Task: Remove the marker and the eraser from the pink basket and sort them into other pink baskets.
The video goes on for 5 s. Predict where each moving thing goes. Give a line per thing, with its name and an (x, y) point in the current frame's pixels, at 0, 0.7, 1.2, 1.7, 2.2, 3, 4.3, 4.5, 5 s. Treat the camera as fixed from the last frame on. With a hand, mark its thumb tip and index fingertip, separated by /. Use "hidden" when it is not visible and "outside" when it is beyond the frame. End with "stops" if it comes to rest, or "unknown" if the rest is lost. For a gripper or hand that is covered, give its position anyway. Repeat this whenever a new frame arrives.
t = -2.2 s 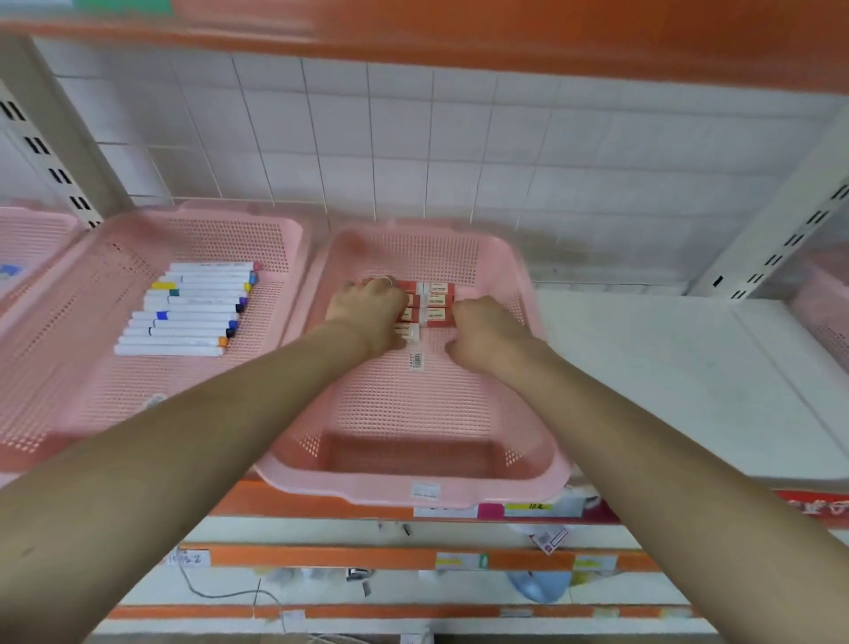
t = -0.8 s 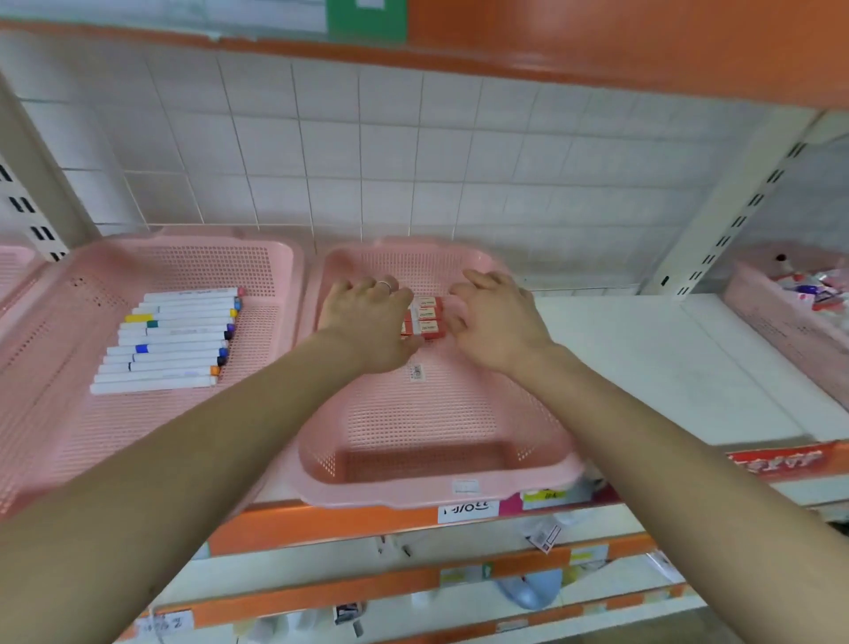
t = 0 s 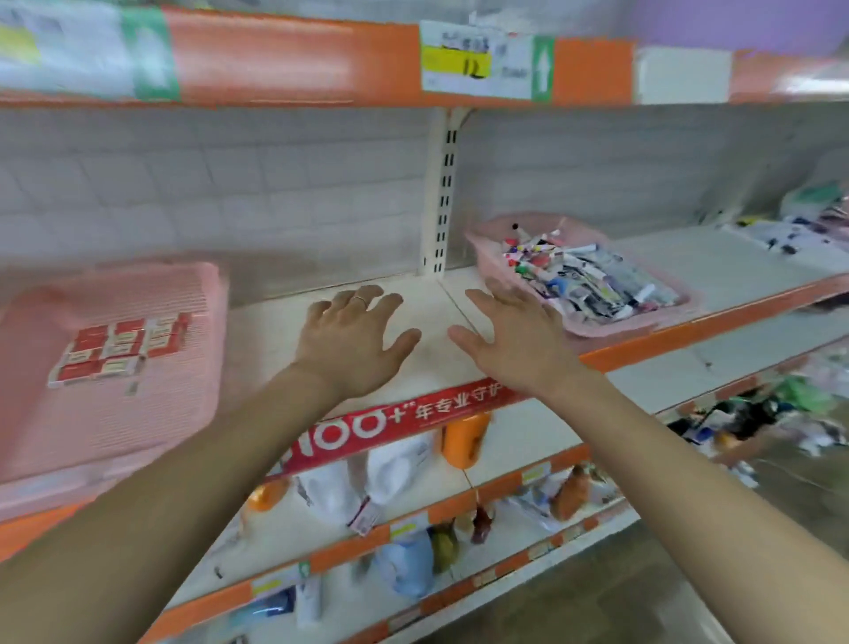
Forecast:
white marker with red end: hidden hidden hidden hidden hidden hidden (530, 270) (451, 314) (237, 434)
white marker with gray end: hidden hidden hidden hidden hidden hidden (495, 206) (395, 234) (90, 361)
white marker with pink band: hidden hidden hidden hidden hidden hidden (484, 235) (389, 274) (89, 415)
red and white eraser: hidden hidden hidden hidden hidden hidden (508, 230) (422, 266) (159, 386)
red and white eraser: hidden hidden hidden hidden hidden hidden (506, 252) (419, 297) (172, 423)
left hand: (414, 329)/(397, 296) (590, 314)/(562, 291) (538, 251)/(519, 248) (512, 240)/(504, 250) (527, 245)/(507, 247) (523, 247)/(534, 251) (499, 223)/(501, 264) (404, 268)/(415, 309) (144, 388)/(140, 461)
right hand: (449, 325)/(468, 285) (622, 307)/(621, 273) (584, 264)/(577, 252) (550, 257)/(572, 254) (559, 255)/(560, 259) (560, 236)/(555, 248) (502, 235)/(481, 227) (416, 276)/(388, 266) (178, 391)/(123, 403)

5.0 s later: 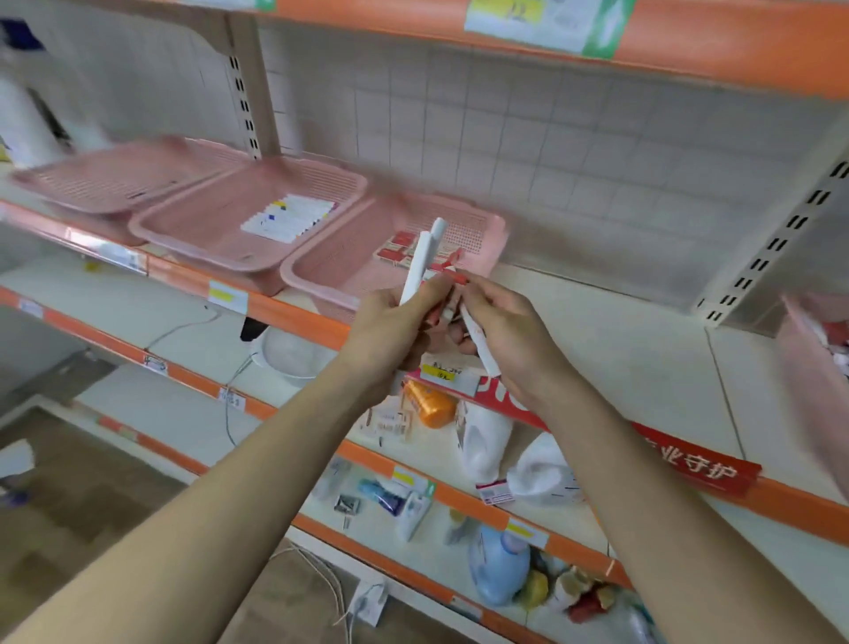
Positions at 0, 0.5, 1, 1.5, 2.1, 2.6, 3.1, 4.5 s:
white marker with red end: (479, 340) (430, 242) (339, 189) (253, 175) (227, 189) (233, 229) hidden (237, 227)
white marker with gray end: (434, 239) (359, 179) (271, 139) (178, 116) (169, 120) (178, 126) (183, 127) (368, 168)
white marker with pink band: (415, 272) (350, 208) (268, 164) (173, 136) (164, 139) (171, 144) (175, 147) (356, 184)
red and white eraser: (455, 277) (389, 221) (303, 175) (193, 148) (175, 147) (181, 153) (179, 157) (422, 251)
red and white eraser: (450, 305) (373, 243) (292, 188) (191, 160) (177, 158) (184, 164) (183, 170) (357, 212)
left hand: (447, 274)/(423, 317) (380, 213)/(358, 245) (297, 163)/(283, 190) (200, 144)/(176, 158) (184, 139)/(168, 159) (189, 147)/(176, 166) (192, 152)/(175, 171) (366, 202)/(359, 208)
right hand: (462, 288)/(433, 276) (437, 226)/(414, 212) (362, 201)/(354, 182) (273, 191)/(280, 181) (255, 208)/(259, 201) (262, 245)/(265, 242) (257, 233)/(262, 228) (426, 261)/(434, 259)

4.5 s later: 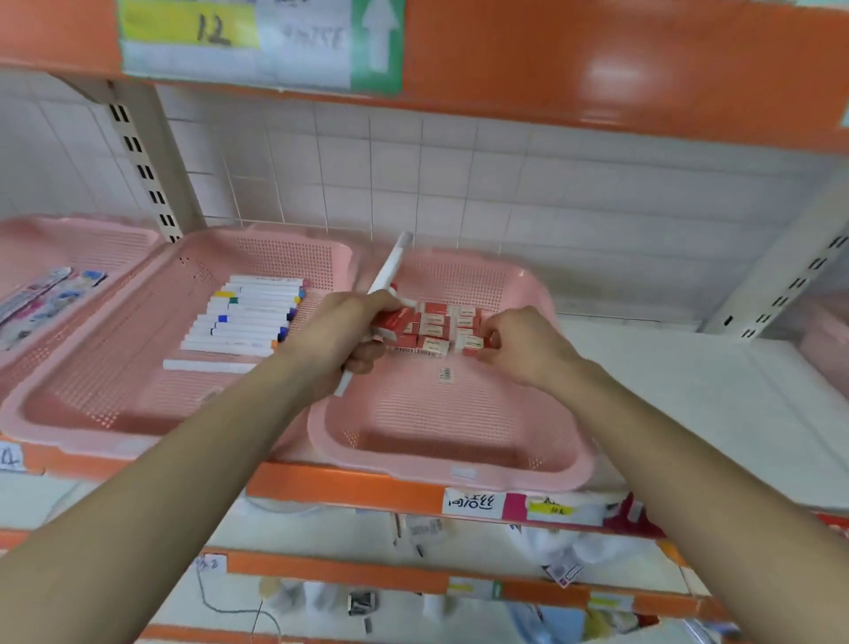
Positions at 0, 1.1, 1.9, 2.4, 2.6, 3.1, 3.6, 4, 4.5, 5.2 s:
white marker with gray end: (397, 258) (386, 253) (340, 265) (316, 296) (297, 297) (218, 310) (206, 348) (208, 355) hidden hidden
white marker with pink band: (382, 281) (371, 281) (324, 261) (300, 258) (279, 257) (165, 264) (116, 267) (119, 274) (170, 311) (251, 321)
white marker with red tip: hidden hidden hidden hidden (282, 277) (207, 278) (129, 279) (135, 283) (180, 322) (226, 375)
red and white eraser: (393, 320) (397, 303) (407, 351) (399, 353) stops
left hand: (401, 304)/(393, 314) (396, 300)/(388, 310) (351, 257)/(345, 301) (304, 289)/(299, 306) (285, 292)/(283, 303) (180, 288)/(174, 306) (119, 293)/(136, 304) (122, 298)/(139, 312) (163, 331)/(167, 344) (210, 383)/(219, 373)
right hand: (470, 350)/(476, 342) (401, 303)/(410, 298) (414, 361)/(410, 348) (412, 358)/(416, 359) (382, 314)/(386, 306) (254, 309)/(253, 298) (237, 344)/(235, 338) (229, 337)/(235, 325) (196, 300)/(193, 291) (289, 316)/(287, 312)

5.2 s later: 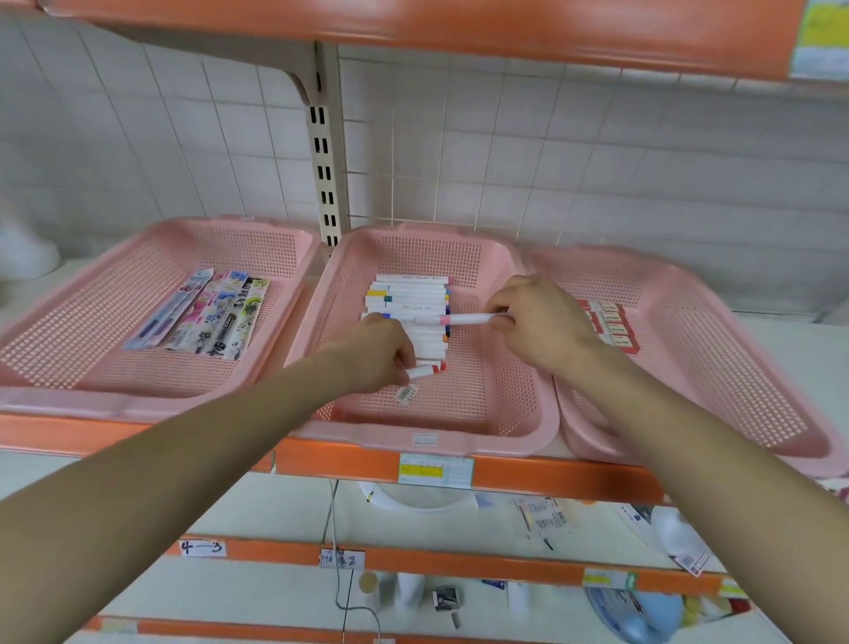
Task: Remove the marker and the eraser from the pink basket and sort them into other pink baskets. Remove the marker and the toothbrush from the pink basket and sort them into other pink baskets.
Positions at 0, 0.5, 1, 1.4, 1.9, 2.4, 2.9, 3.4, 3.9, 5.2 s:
white marker with pink band: (454, 319) (479, 308) (401, 353) (386, 360) (404, 365) (404, 365) hidden hidden hidden hidden
left hand: (406, 380)/(409, 370) (416, 365)/(418, 351) (367, 311)/(389, 304) (361, 317)/(373, 302) (392, 305)/(382, 276) (725, 387)/(646, 330) outside outside outside outside
right hand: (493, 313)/(482, 309) (520, 310)/(512, 303) (448, 344)/(437, 342) (423, 353)/(416, 353) (434, 317)/(434, 290) (784, 377)/(761, 332) outside outside outside outside

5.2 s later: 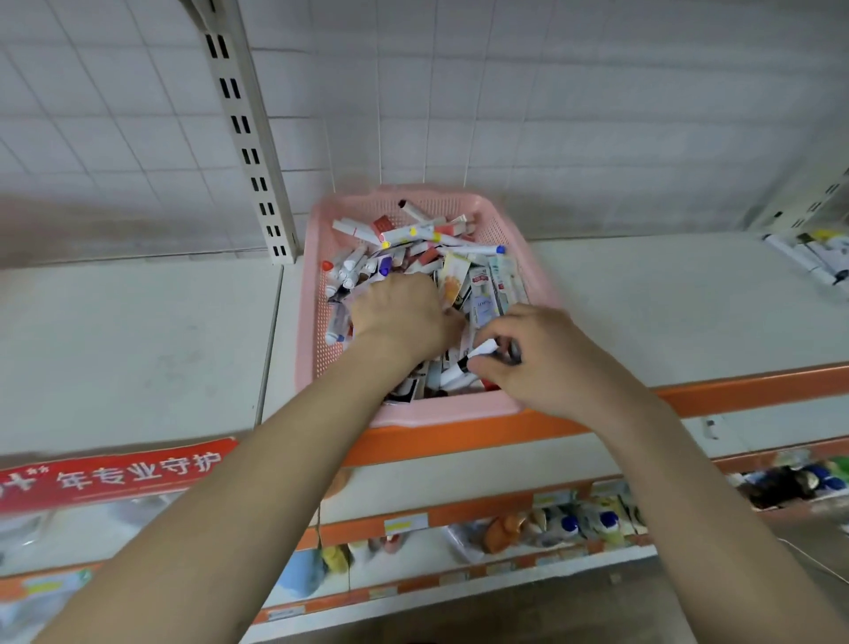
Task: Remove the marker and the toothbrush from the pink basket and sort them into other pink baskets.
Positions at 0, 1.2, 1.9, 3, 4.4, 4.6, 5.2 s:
white marker with black band: (471, 360) (504, 361) (488, 325) (294, 215) outside outside outside
bunch of long narrow packets: (418, 372) (492, 273) (378, 230) (195, 268) hidden hidden hidden
green and orange narrow packet: (452, 281) (476, 247) (343, 217) (210, 214) hidden outside outside
red and white eraser: hidden hidden hidden (283, 286) outside outside outside
left hand: (452, 299)/(421, 313) (475, 307)/(482, 274) (378, 262)/(387, 243) (281, 263)/(251, 324) outside outside outside
right hand: (467, 359)/(471, 347) (496, 375)/(474, 354) (482, 342)/(519, 346) (304, 234)/(272, 269) outside outside outside

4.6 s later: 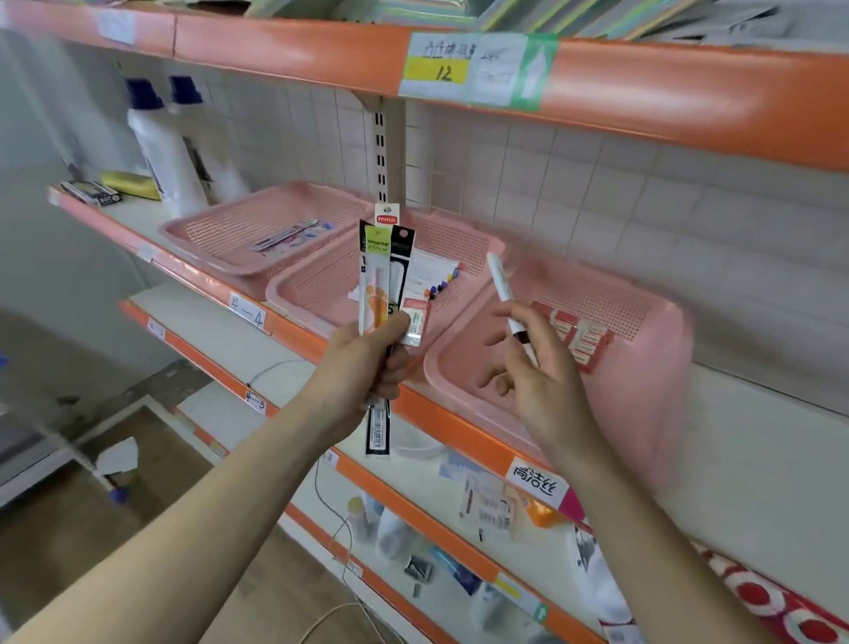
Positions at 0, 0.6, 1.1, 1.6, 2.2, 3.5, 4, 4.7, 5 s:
white marker with black band: (508, 303) (301, 252) (340, 268) (346, 310) (352, 293) stops
bunch of long narrow packets: (386, 316) (260, 244) (274, 236) (299, 224) (304, 231) (458, 279) (439, 268) (322, 212) (257, 197)
green and orange narrow packet: (377, 285) (241, 211) (251, 200) (283, 190) (300, 200) (458, 246) (439, 251) (315, 195) (274, 177)
red and white eraser: (414, 321) (280, 249) (292, 235) (316, 223) (333, 238) (554, 369) (534, 349) (486, 324) (486, 324)
left hand: (409, 320)/(384, 343) (280, 249)/(256, 259) (289, 237)/(271, 244) (313, 228)/(302, 231) (324, 234)/(308, 238) (467, 266)/(460, 280) (444, 269)/(452, 275) (330, 209)/(332, 218) (265, 194)/(261, 198)
right hand: (505, 332)/(487, 309) (313, 273)/(304, 250) (351, 281)/(356, 274) (363, 321)/(365, 311) (346, 255)/(349, 225) (552, 365)/(560, 363) (542, 327)/(551, 337) (343, 201)/(340, 224) (310, 187)/(298, 198)

